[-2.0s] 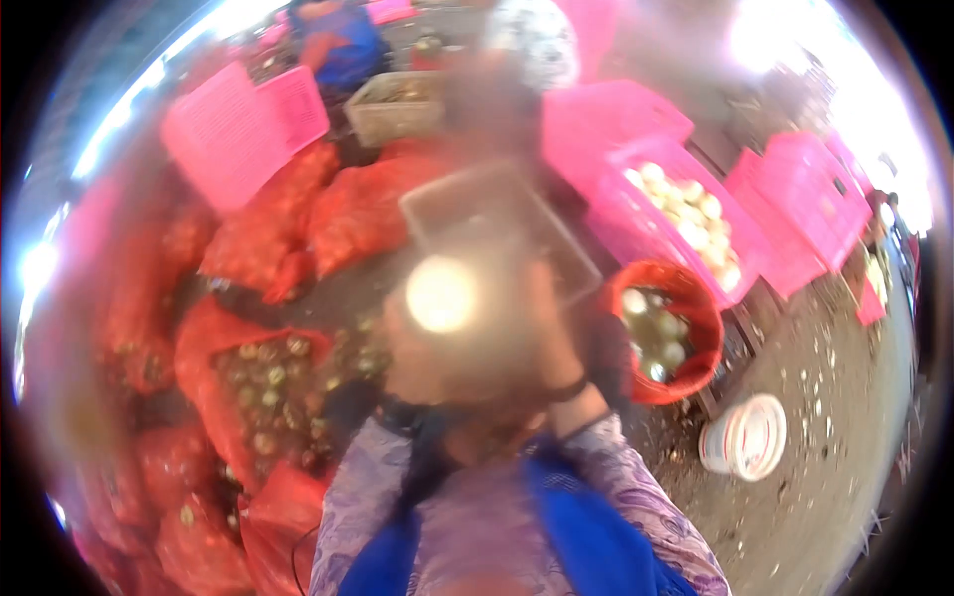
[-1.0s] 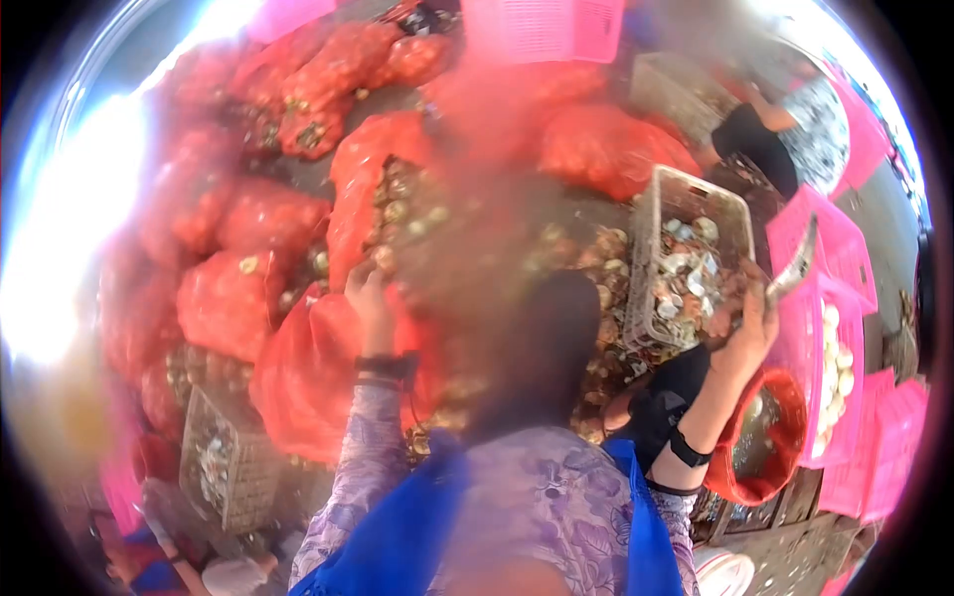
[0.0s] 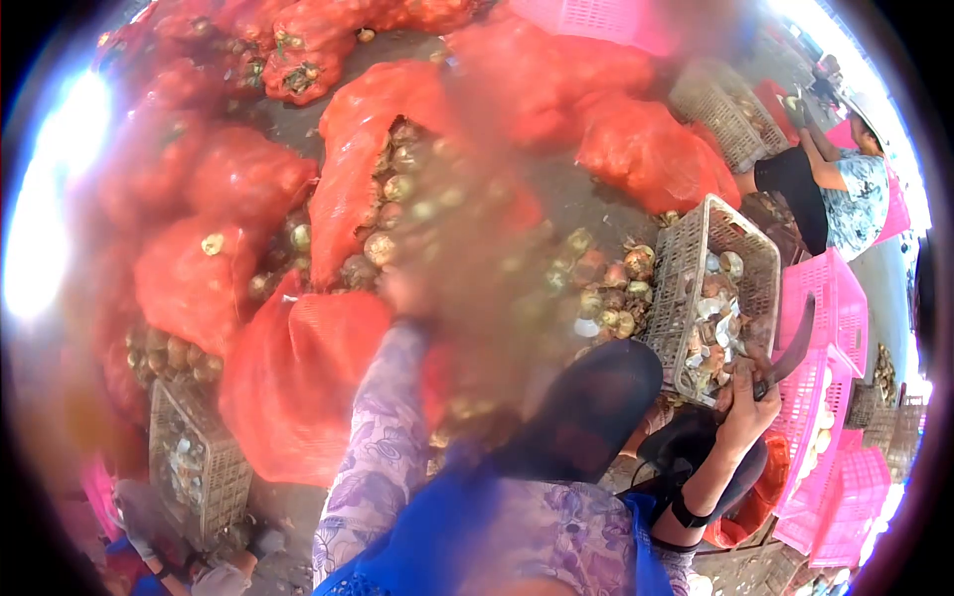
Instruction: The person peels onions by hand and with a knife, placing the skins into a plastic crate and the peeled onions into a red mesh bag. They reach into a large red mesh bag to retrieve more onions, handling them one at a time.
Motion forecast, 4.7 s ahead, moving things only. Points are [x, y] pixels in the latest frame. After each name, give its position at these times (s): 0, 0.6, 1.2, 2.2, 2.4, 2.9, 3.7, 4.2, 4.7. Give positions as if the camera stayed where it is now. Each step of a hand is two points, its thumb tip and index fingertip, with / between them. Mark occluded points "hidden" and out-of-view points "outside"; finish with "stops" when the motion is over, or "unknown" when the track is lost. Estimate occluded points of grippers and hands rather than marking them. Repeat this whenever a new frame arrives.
curved knife: [792, 349] [779, 350] [786, 339] [785, 361] [785, 365] [792, 373] [780, 377] [760, 384] hidden
pale yellow onion: hidden hidden [742, 299] [769, 319] [782, 322] [775, 330] [769, 338] [776, 353] [751, 342]
left hand: [431, 272]/[395, 265] [455, 268]/[420, 252] [755, 333]/[764, 296] [792, 308]/[802, 299] [795, 292]/[801, 284] [791, 343]/[799, 315] [783, 348]/[786, 342] [789, 355]/[800, 338] [766, 330]/[770, 317]
right hand: [742, 359]/[749, 346] [731, 361]/[740, 344] [749, 354]/[767, 324] [760, 367]/[771, 344] [776, 394]/[778, 373] [787, 407]/[793, 370] [781, 406]/[787, 376] [759, 414]/[759, 381] [701, 407]/[707, 380]

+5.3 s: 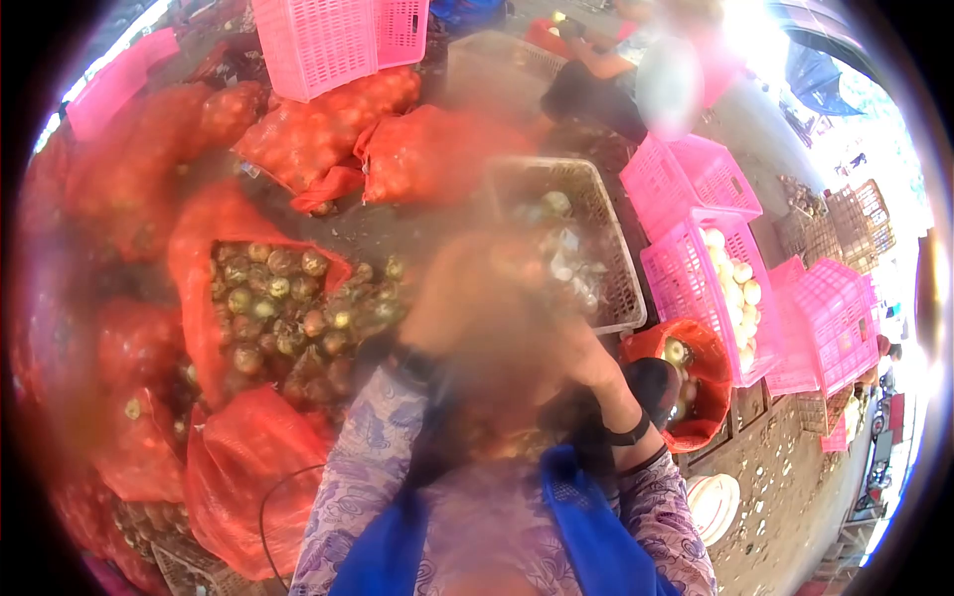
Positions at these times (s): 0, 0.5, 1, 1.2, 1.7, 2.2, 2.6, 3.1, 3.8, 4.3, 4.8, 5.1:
curved knife: hidden [569, 262] [551, 272] [546, 278] [579, 281] [583, 269] [586, 261] [553, 285] [550, 310] [541, 316] [582, 262] [582, 281]
pale yellow onion: [499, 271] [504, 259] [501, 262] [503, 263] [508, 265] [512, 253] [487, 245] [496, 266] [497, 276] [503, 283] [511, 265] [571, 265]
left hand: [506, 279]/[499, 219] [509, 254]/[517, 231] [511, 246]/[501, 223] [504, 240]/[495, 220] [513, 245]/[537, 229] [484, 236]/[504, 222] [437, 238]/[465, 215] [502, 247]/[496, 200] [503, 257]/[508, 212] [474, 244]/[502, 236] [487, 225]/[511, 223] [526, 248]/[546, 239]
right hand: [548, 330]/[531, 314] [541, 298]/[547, 257] [526, 288]/[525, 266] [512, 299]/[515, 284] [542, 299]/[539, 289] [495, 347]/[493, 326] [570, 264]/[577, 239] [574, 308]/[553, 276] [548, 348]/[538, 313] [555, 349]/[533, 348] [539, 302]/[544, 274] [536, 306]/[541, 289]

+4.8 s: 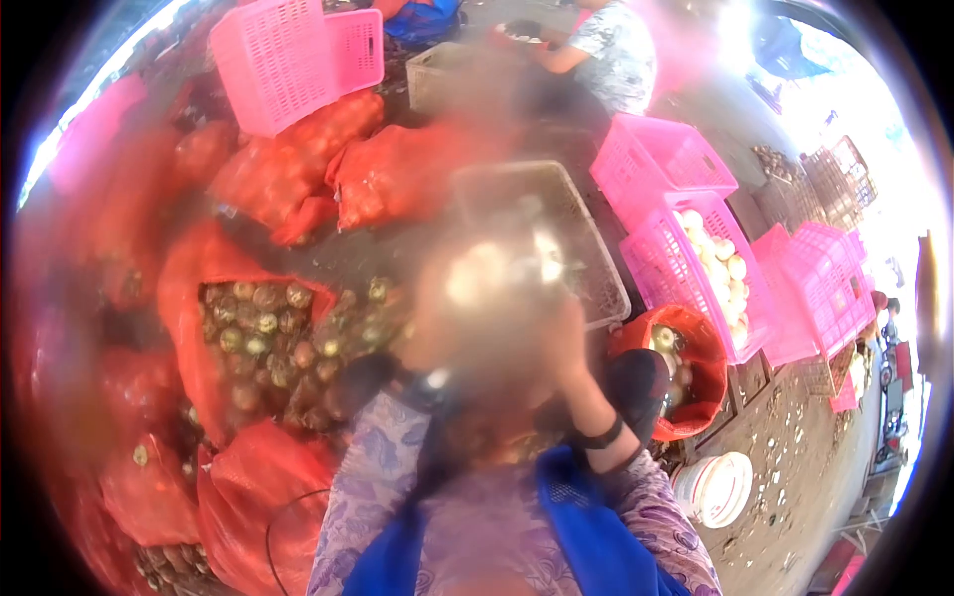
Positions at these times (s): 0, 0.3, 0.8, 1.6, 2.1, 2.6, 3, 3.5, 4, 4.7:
curved knife: [547, 265] [550, 284] [554, 313] [540, 302] hidden hidden hidden hidden hidden hidden
pale yellow onion: [477, 277] [534, 270] [519, 312] [502, 274] [484, 262] [485, 265] [491, 277] [484, 273] [478, 266] [470, 265]
left hand: [448, 242]/[473, 236] [486, 260]/[508, 247] [516, 344]/[528, 265] [499, 284]/[513, 263] [500, 268]/[494, 237] [505, 273]/[493, 234] [531, 283]/[487, 235] [507, 282]/[487, 246] [478, 289]/[480, 263] [496, 289]/[472, 221]
right hand: [509, 310]/[511, 282] [510, 314]/[513, 296] [537, 325]/[543, 285] [546, 312]/[556, 268] [523, 303]/[533, 265] [519, 308]/[532, 270] [523, 307]/[531, 275] [528, 304]/[529, 290] [525, 294]/[540, 269] [542, 320]/[531, 284]

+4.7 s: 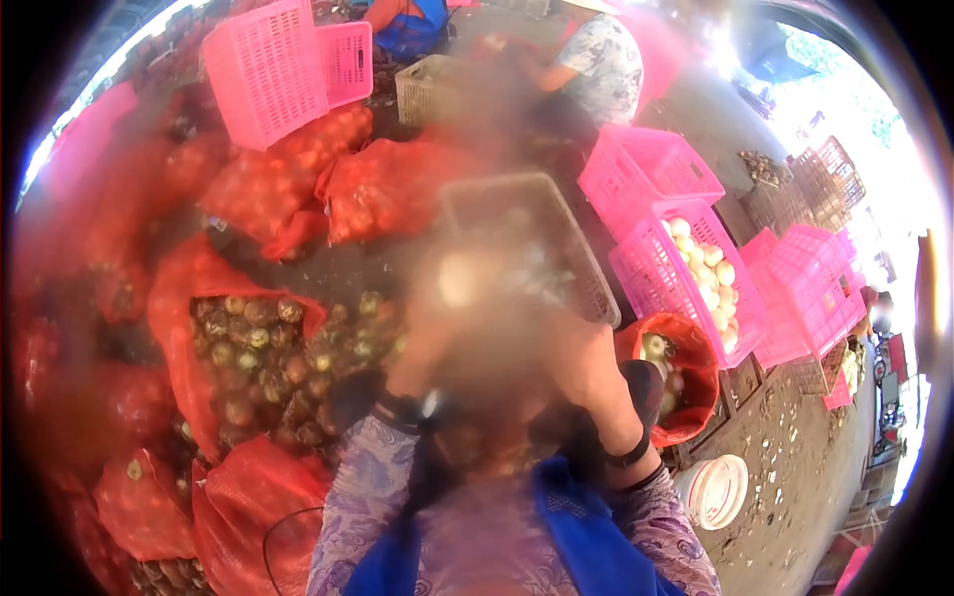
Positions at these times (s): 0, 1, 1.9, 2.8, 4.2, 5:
curved knife: hidden hidden hidden hidden [535, 316] [564, 298]
pale yellow onion: [462, 280] [470, 308] [480, 312] [481, 313] [493, 326] [499, 348]
left hand: [488, 303]/[464, 236] [470, 336]/[473, 288] [486, 321]/[483, 281] [479, 339]/[493, 276] [501, 338]/[501, 302] [506, 374]/[511, 321]
right hand: [534, 333]/[522, 298] [514, 317]/[515, 295] [523, 333]/[524, 310] [508, 317]/[511, 301] [522, 324]/[533, 301] [522, 345]/[530, 306]

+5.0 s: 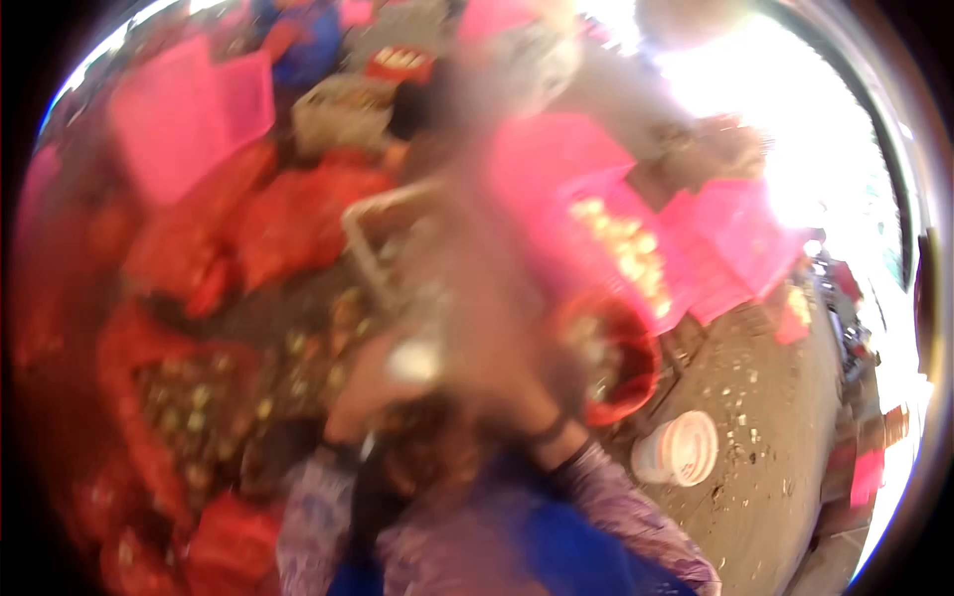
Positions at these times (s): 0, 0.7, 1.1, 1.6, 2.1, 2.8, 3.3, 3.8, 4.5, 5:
curved knife: [467, 301] [492, 277] [524, 231] [483, 274] [451, 309] [486, 274] [513, 248] hidden hidden hidden
pale yellow onion: [414, 362] [399, 333] [388, 330] [375, 320] [408, 325] [400, 323] [410, 326] [392, 314] [388, 325] [379, 330]
left hand: [426, 386]/[422, 334] [394, 343]/[399, 308] [402, 345]/[398, 309] [363, 334]/[364, 298] [407, 334]/[399, 290] [413, 333]/[386, 284] [417, 339]/[409, 302] [361, 315]/[389, 293] [368, 321]/[392, 298] [389, 337]/[384, 296]
right hand: [435, 356]/[437, 315] [464, 301]/[470, 312] [483, 276]/[487, 270] [444, 293]/[451, 281] [434, 317]/[434, 291] [432, 313]/[437, 299] [450, 294]/[460, 277] [437, 294]/[441, 267] [421, 330]/[420, 309] [435, 327]/[425, 293]

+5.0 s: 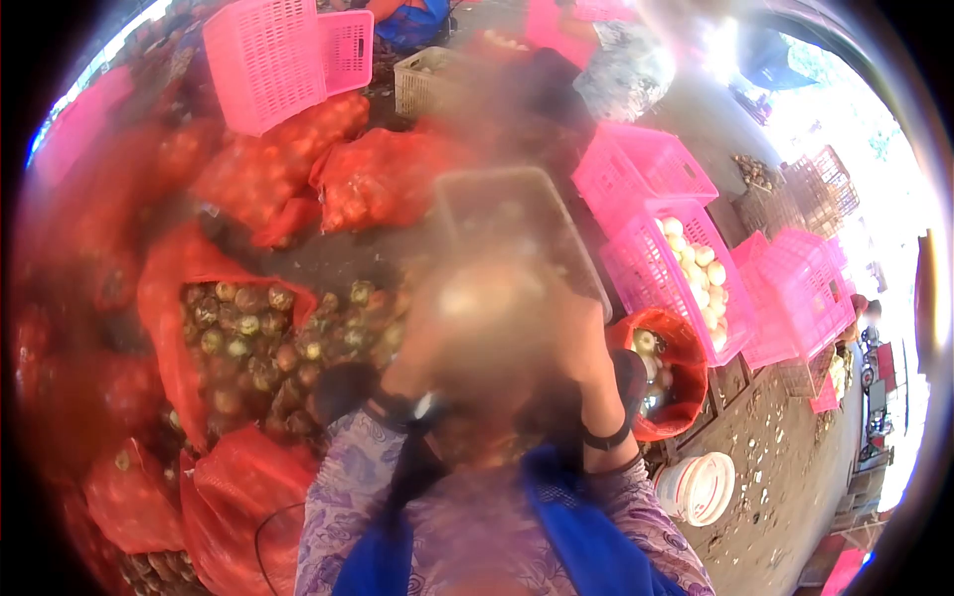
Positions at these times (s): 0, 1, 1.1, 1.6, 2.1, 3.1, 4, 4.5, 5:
curved knife: hidden [546, 269] [556, 262] hidden hidden [581, 292] [656, 306] [649, 304] [611, 299]
pale yellow onion: [474, 297] [471, 306] [469, 303] [634, 320] [709, 399] hidden hidden hidden hidden
left hand: [486, 304]/[484, 264] [475, 330]/[464, 273] [474, 317]/[469, 270] [618, 311]/[618, 290] [644, 282]/[642, 263] [365, 477]/[354, 464] [454, 450]/[454, 435] [481, 436]/[482, 422] [354, 444]/[344, 431]
right hand: [531, 305]/[528, 270] [528, 295]/[532, 274] [536, 286]/[538, 267] [496, 300]/[500, 285] [550, 285]/[546, 271] [553, 308]/[563, 280] [622, 327]/[630, 303] [613, 327]/[618, 304] [590, 332]/[590, 300]

